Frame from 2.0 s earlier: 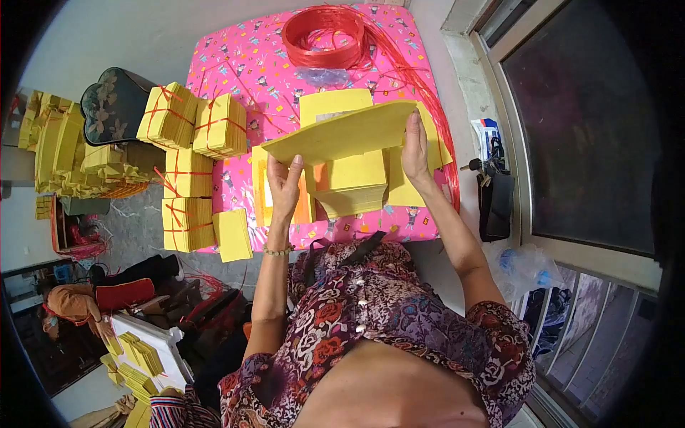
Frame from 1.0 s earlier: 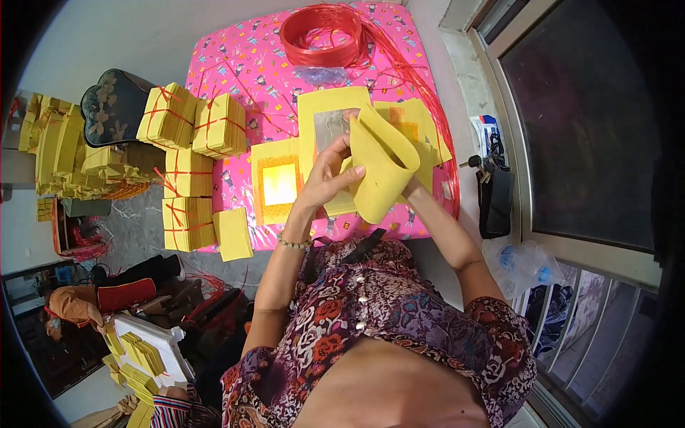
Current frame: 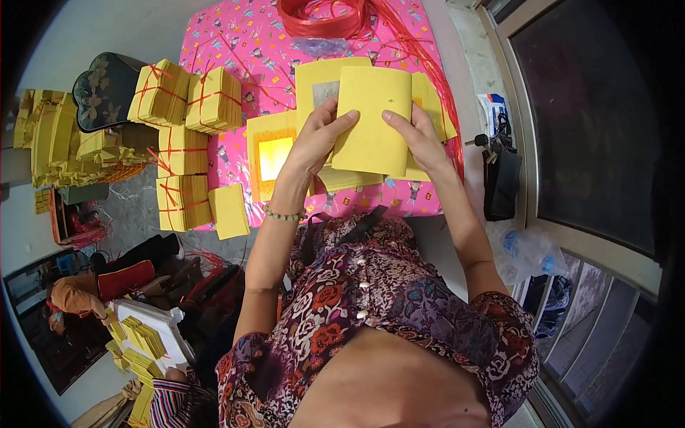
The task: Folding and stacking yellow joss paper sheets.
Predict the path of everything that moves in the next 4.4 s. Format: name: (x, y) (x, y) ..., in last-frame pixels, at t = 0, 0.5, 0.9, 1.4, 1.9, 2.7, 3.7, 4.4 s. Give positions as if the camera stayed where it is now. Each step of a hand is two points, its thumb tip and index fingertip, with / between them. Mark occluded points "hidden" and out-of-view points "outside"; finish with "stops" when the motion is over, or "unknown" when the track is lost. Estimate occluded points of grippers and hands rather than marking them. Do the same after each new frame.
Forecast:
yellow joss paper sheets with silver foil: (372, 120) (377, 121) (383, 123) (383, 124) (379, 127) (370, 132) (384, 147) (380, 141)
left hand: (357, 111)/(358, 97) (359, 114)/(359, 93) (367, 125)/(361, 102) (370, 125)/(364, 104) (367, 119)/(361, 100) (356, 123)/(348, 100) (367, 137)/(364, 120) (361, 134)/(354, 117)
right hand: (387, 113)/(382, 100) (386, 121)/(387, 97) (389, 139)/(391, 105) (391, 135)/(392, 105) (387, 130)/(388, 106) (383, 112)/(374, 110) (400, 155)/(391, 155) (397, 179)/(392, 179)

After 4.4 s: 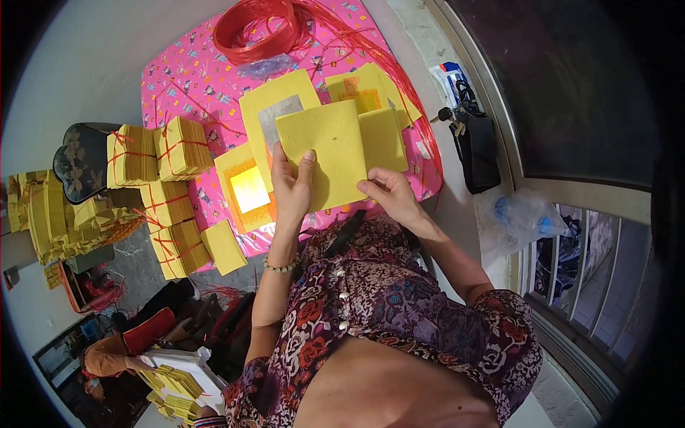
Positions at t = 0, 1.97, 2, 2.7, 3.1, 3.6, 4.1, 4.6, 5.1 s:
yellow joss paper sheets with silver foil: (324, 155) (380, 141) (382, 140) (370, 151) stops
left hand: (310, 151)/(300, 136) (381, 195)/(382, 163) (382, 196)/(382, 162) (379, 192)/(377, 163) (342, 214)/(342, 203) (266, 233)/(256, 223) (262, 228)/(254, 218) (257, 223)/(256, 218) (259, 217)/(258, 214)
right hand: (361, 182)/(357, 183) (396, 135)/(401, 118) (396, 135)/(402, 119) (392, 123)/(403, 106) (367, 128)/(364, 119) (285, 223)/(277, 213) (285, 220)/(278, 210) (280, 210)/(283, 206) (280, 205)/(283, 203)

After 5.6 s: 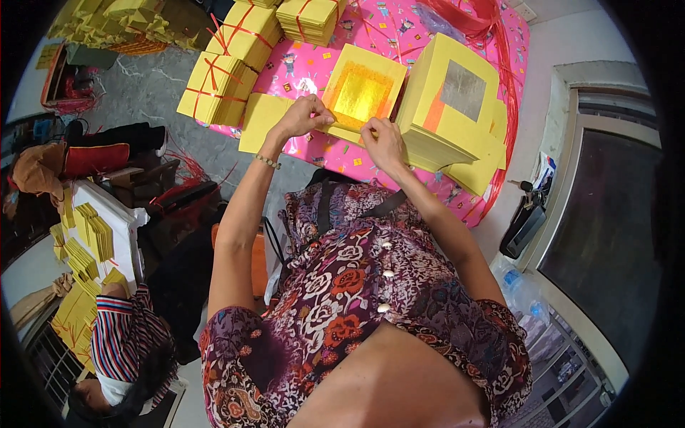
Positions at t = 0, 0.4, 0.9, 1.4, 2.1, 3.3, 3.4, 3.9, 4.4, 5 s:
yellow joss paper sheets with gold foil: (361, 94) (366, 92) (352, 85) (359, 109) (366, 113) (373, 114) (376, 114) (389, 122) (390, 128) (383, 120)
left hand: (331, 122)/(328, 121) (347, 138)/(347, 120) (313, 101)/(313, 91) (323, 118)/(326, 113) (351, 101)/(350, 82) (362, 93)/(362, 87) (362, 95)/(362, 87) (371, 108)/(366, 86) (374, 110)/(368, 87) (367, 101)/(361, 88)
right hand: (365, 129)/(368, 131) (360, 132)/(364, 130) (360, 119)/(392, 88) (345, 128)/(396, 82) (371, 106)/(365, 94) (388, 102)/(375, 97) (392, 101)/(379, 96) (400, 113)/(398, 98) (404, 118)/(394, 104) (398, 101)/(386, 96)

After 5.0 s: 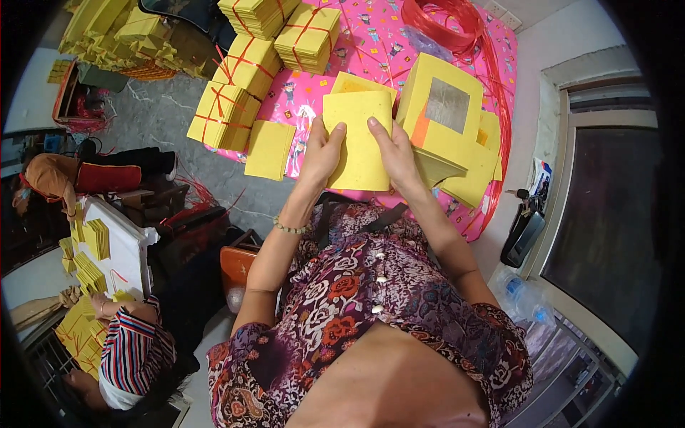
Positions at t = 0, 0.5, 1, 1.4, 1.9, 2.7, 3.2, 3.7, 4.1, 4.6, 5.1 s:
yellow joss paper sheets with gold foil: (358, 140) (359, 148) (352, 153) (351, 154) (345, 146) (354, 139) (359, 134) (363, 125) stops
folded yellow joss paper packet: (269, 150) (269, 150) (269, 150) (269, 150) (269, 150) (269, 150) (279, 149) (324, 129) (362, 135) (366, 135) (378, 117)
left hand: (343, 124)/(339, 113) (339, 135)/(333, 117) (330, 138)/(326, 123) (329, 138)/(325, 123) (317, 134)/(311, 125) (283, 149)/(270, 145) (269, 167)/(260, 171) (297, 160)/(294, 157) (335, 155)/(334, 146) (337, 155)/(335, 147) (351, 172)/(349, 142)
right hand: (371, 121)/(362, 118) (377, 117)/(366, 118) (364, 142)/(359, 147) (362, 157)/(359, 159) (366, 168)/(363, 170) (378, 130)/(377, 133) (381, 132)/(395, 120) (338, 128)/(352, 106) (368, 120)/(387, 107) (370, 121)/(391, 110) (379, 127)/(381, 115)

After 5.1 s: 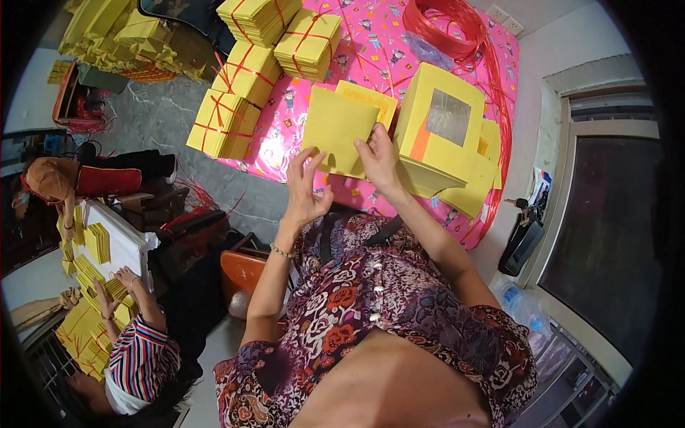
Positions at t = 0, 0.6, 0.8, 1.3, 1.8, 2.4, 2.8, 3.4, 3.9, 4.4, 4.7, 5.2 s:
folded yellow joss paper packet: (338, 131) (335, 143) (335, 142) (340, 146) (348, 143) (345, 142) (311, 144) (275, 158) (282, 154) stops
yellow joss paper sheets with gold foil: (367, 101) (367, 101) (367, 101) (367, 101) (367, 101) (367, 101) (367, 101) (367, 101) (367, 101) (367, 101) (360, 127) (357, 125)
left hand: (329, 184)/(325, 155) (324, 152)/(323, 138) (327, 152)/(324, 140) (333, 139)/(324, 120) (341, 135)/(334, 119) (335, 137)/(323, 121) (299, 142)/(299, 132) (270, 160)/(264, 156) (279, 158)/(268, 158) (329, 174)/(319, 144) (327, 171)/(317, 142) (333, 167)/(316, 145)
right hand: (356, 139)/(359, 126) (355, 139)/(357, 124) (353, 134)/(346, 127) (366, 149)/(372, 144) (363, 152)/(370, 145) (356, 148)/(365, 139) (325, 144)/(327, 134) (368, 182)/(379, 151) (363, 187)/(381, 155) (360, 185)/(379, 155) (354, 177)/(355, 154) (352, 165)/(355, 162)

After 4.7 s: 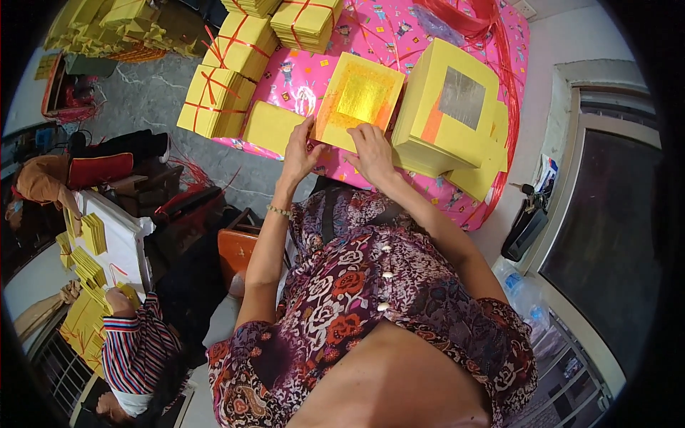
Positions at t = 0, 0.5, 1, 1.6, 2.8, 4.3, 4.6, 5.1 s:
yellow joss paper sheets with gold foil: (361, 102) (357, 100) (360, 100) (360, 100) (365, 97) (364, 125) stops
left hand: (323, 147)/(312, 117) (329, 143)/(312, 120) (334, 139)/(315, 117) (331, 138)/(313, 117) (342, 142)/(340, 115) (335, 121)/(320, 104) (330, 113)/(333, 103) (337, 118)/(336, 100)
right hand: (351, 154)/(353, 130) (349, 141)/(352, 138) (350, 136)/(353, 135) (350, 135)/(353, 135) (349, 138)/(352, 135) (359, 125)/(355, 110) (358, 120)/(349, 113) (359, 130)/(359, 109)

